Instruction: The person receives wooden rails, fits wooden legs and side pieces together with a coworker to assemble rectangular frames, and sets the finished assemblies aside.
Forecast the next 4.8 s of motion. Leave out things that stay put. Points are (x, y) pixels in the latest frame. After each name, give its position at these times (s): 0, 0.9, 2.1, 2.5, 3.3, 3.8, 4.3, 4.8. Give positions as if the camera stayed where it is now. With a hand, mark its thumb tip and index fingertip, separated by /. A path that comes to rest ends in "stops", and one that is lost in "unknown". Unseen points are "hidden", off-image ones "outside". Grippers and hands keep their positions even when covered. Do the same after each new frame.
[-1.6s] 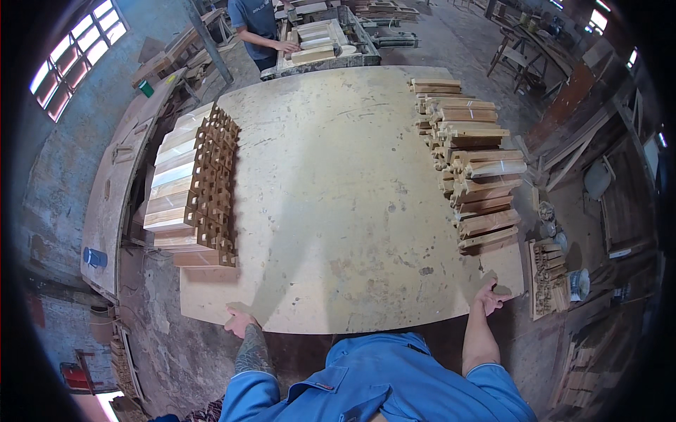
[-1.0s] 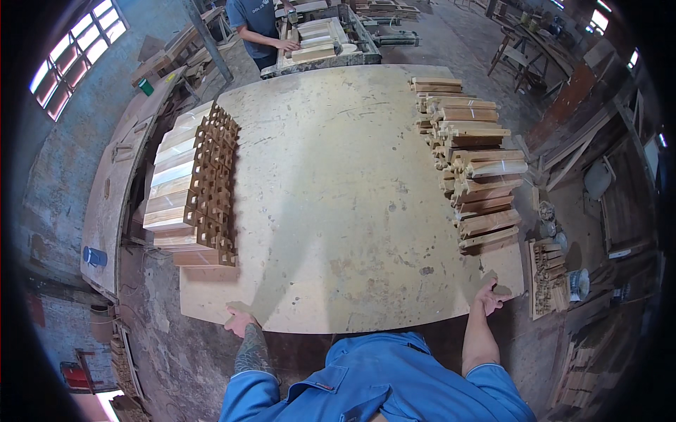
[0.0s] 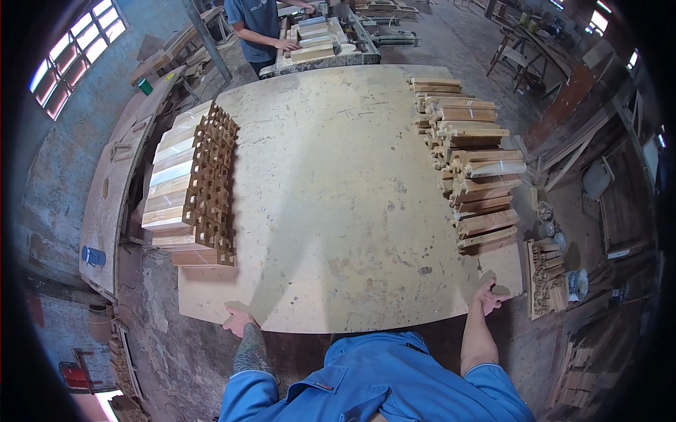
left hand: (225, 305)/(229, 324) (225, 305)/(230, 324) (226, 305)/(229, 324) (230, 303)/(232, 326) (255, 323)/(263, 301) (262, 341)/(256, 344) (289, 358)/(284, 359) (294, 360)/(289, 361)
right hand: (492, 279)/(509, 296) (492, 278)/(509, 296) (492, 279)/(512, 295) (495, 278)/(511, 297) (283, 304)/(277, 296) (222, 356)/(221, 365) outside outside

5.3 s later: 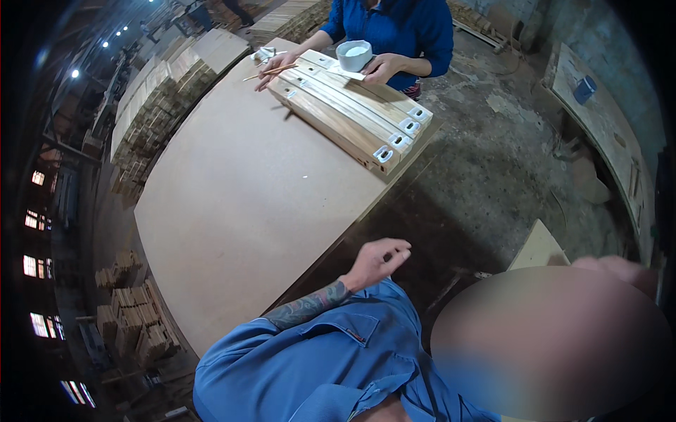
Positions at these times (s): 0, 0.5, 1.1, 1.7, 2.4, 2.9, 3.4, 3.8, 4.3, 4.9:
brownish mortised wooden rail: (330, 117) (330, 117) (339, 129) (345, 140) (399, 220) (395, 356) (409, 369) (419, 371) (478, 376) (461, 375)
pale mortised wooden rail: (344, 105) (344, 105) (354, 117) (356, 124) (423, 215) (414, 363) (422, 374) (434, 374) (471, 359) (451, 365)
pale mortised wooden rail: (357, 96) (357, 96) (366, 106) (370, 111) (443, 206) (429, 368) (436, 379) (451, 374) (456, 354) (439, 356)
pale mortised wooden rail: (372, 90) (372, 90) (375, 91) (382, 95) (469, 205) (446, 376) (449, 385) (466, 379) (452, 348) (433, 356)
left hand: (406, 255)/(406, 248) (290, 108)/(287, 105) (308, 65)/(306, 66) (303, 72)/(303, 73) (391, 93)/(390, 94) (492, 284)/(497, 267) (498, 345)/(518, 333) (468, 383)/(471, 361) (436, 369)/(427, 359) (514, 283)/(516, 280)
right hand: (510, 400)/(541, 378) (452, 167)/(459, 165) (445, 148)/(453, 146) (441, 144)/(448, 137) (484, 294)/(499, 288) outside (365, 421)/outside (420, 381)/(400, 369) (483, 359)/(483, 373) outside

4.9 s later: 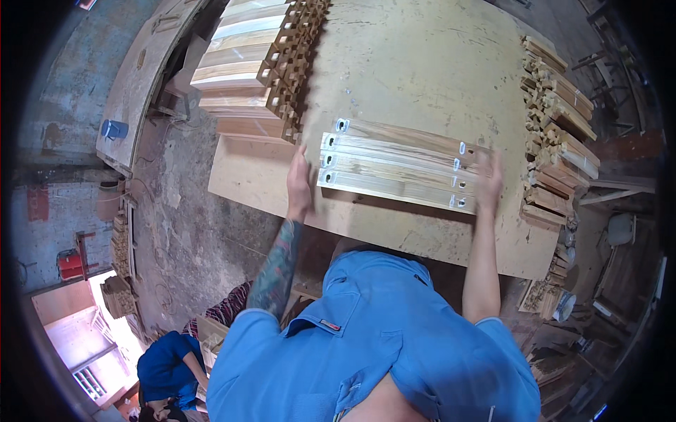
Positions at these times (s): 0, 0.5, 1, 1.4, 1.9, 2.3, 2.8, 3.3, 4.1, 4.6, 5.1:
brownish mortised wooden rail: (414, 138) (416, 139) (405, 134) (405, 134) (405, 134) (405, 134) (405, 134) (405, 134) (423, 129) (433, 120) (438, 126)
square wooden leg with tenons: (232, 100) (232, 100) (232, 100) (233, 104) (258, 108) (297, 117) (379, 115) (376, 98) (366, 96) (363, 87) (354, 92)
left hand: (303, 157)/(304, 145) (312, 133)/(333, 129) (331, 140)/(319, 117) (267, 112)/(274, 88) (285, 126)/(277, 80) (312, 120)/(311, 91) (309, 97)/(309, 63) (349, 128)/(352, 96) (357, 119)/(362, 95) (358, 113)/(359, 90) (351, 121)/(353, 100)
right hand: (482, 156)/(495, 149) (503, 174)/(491, 165) (519, 182)/(521, 175) (467, 187)/(470, 179) (437, 191)/(441, 180) (395, 191)/(400, 178) (365, 132)/(379, 115) (367, 125)/(380, 104) (359, 119)/(365, 91) (356, 113)/(362, 77) (352, 120)/(358, 84)

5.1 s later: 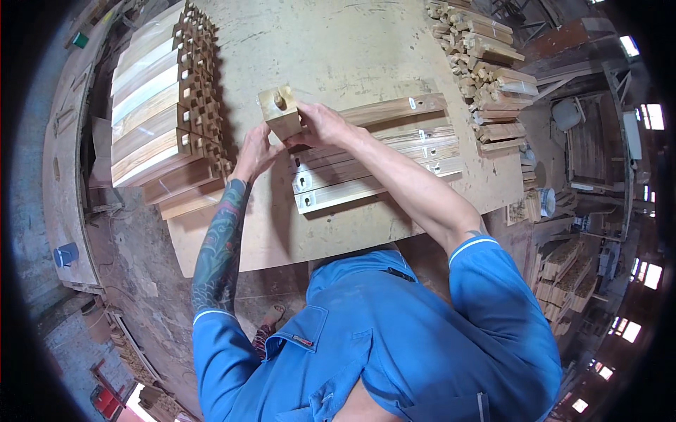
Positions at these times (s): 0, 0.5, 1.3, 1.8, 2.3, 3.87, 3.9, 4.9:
curved wooden side piece: hidden hidden hidden (492, 145) (489, 147) (457, 100) (451, 95) (430, 86)
left hand: (288, 145)/(280, 121) (285, 161)/(261, 124) (272, 135)/(258, 117) (481, 172)/(480, 161) (469, 186)/(467, 181) (447, 134)/(439, 103) (437, 125)/(432, 93) (413, 113)/(408, 87)
right hand: (291, 145)/(281, 105) (298, 146)/(288, 118) (376, 140)/(381, 114) (488, 141)/(486, 146) (490, 142)/(488, 151) (449, 126)/(441, 112) (445, 116)/(438, 103) (426, 108)/(425, 97)

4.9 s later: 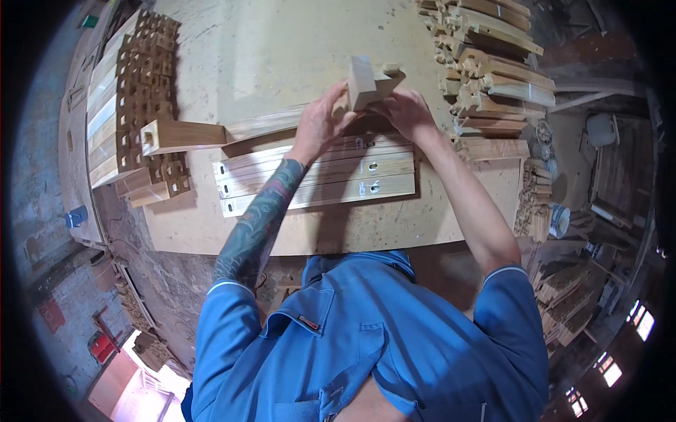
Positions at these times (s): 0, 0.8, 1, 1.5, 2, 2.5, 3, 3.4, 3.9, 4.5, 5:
brownish mortised wooden rail: (287, 119) (287, 119) (287, 119) (287, 119) (287, 119) (287, 119) (287, 119) (287, 119) (287, 119) (288, 150) (274, 6)
pale mortised wooden rail: (322, 151) (304, 146) (305, 167) (177, 103) (191, 97) (220, 87) (304, 61) (285, 71) (310, 71) (259, 78) outside
square wooden leg with tenons: (184, 136) (184, 136) (184, 136) (184, 136) (184, 136) (184, 136) (184, 136) (184, 136) (184, 136) (182, 107) outside
curved wooden side piece: (370, 84) (367, 90) (367, 90) (367, 90) (367, 90) (367, 90) (367, 90) (369, 101) (379, 109) (347, 115) outside
left hand: (354, 116)/(348, 83) (282, 152)/(308, 158) (287, 153)/(303, 150) (214, 161)/(212, 140) (99, 79)/(115, 68) (155, 86)/(157, 71) (352, 61)/outside (410, 77)/(366, 40) (358, 67)/(329, 1) (230, 161)/(197, 135) (226, 220)/(222, 212)
right hand: (373, 110)/(374, 95) (416, 152)/(418, 120) (430, 184)/(438, 148) (317, 121)/(270, 63) (294, 87)/(247, 58) (286, 89)/(242, 69) (425, 87)/(429, 70) (369, 90)/(366, 74) (450, 68)/(448, 48) (380, 197)/(394, 162) (323, 32)/(344, 15)

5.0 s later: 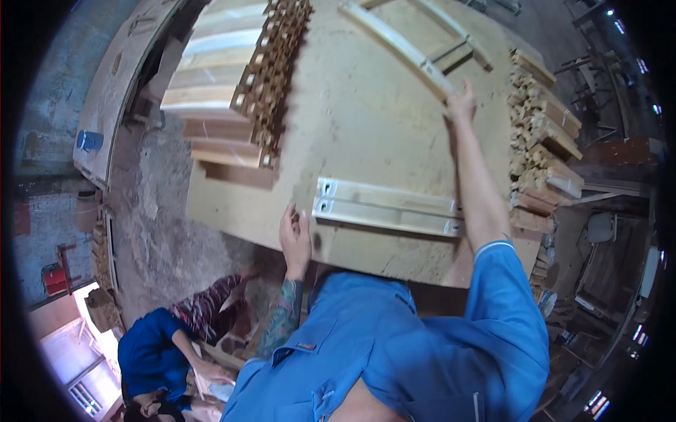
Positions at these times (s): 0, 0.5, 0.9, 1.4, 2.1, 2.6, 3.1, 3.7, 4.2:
pale mortised wooden rail: (389, 196) (414, 180) (415, 177) (415, 177) (415, 177) (415, 177) (415, 177) (431, 185) (429, 181)
pale mortised wooden rail: (387, 217) (410, 199) (413, 209) stops
square wooden leg with tenons: (227, 155) (227, 155) (227, 155) (246, 176) (303, 256) (298, 250) (369, 179) (343, 150) (341, 147)
left hand: (304, 215)/(296, 206) (324, 165)/(337, 160) (299, 187)/(281, 158) (261, 178)/(256, 161) (302, 255)/(297, 241) (307, 276)/(310, 268) (302, 237)/(307, 216) (342, 170)/(348, 142) (333, 165)/(334, 143)
right hand: (443, 90)/(459, 83) (490, 203)/(489, 202) (500, 222)/(502, 217) (438, 237)/(442, 225) (358, 282)/(359, 264) (327, 245)/(334, 214) (371, 184)/(382, 164) (351, 174)/(353, 155) (332, 167)/(346, 129)

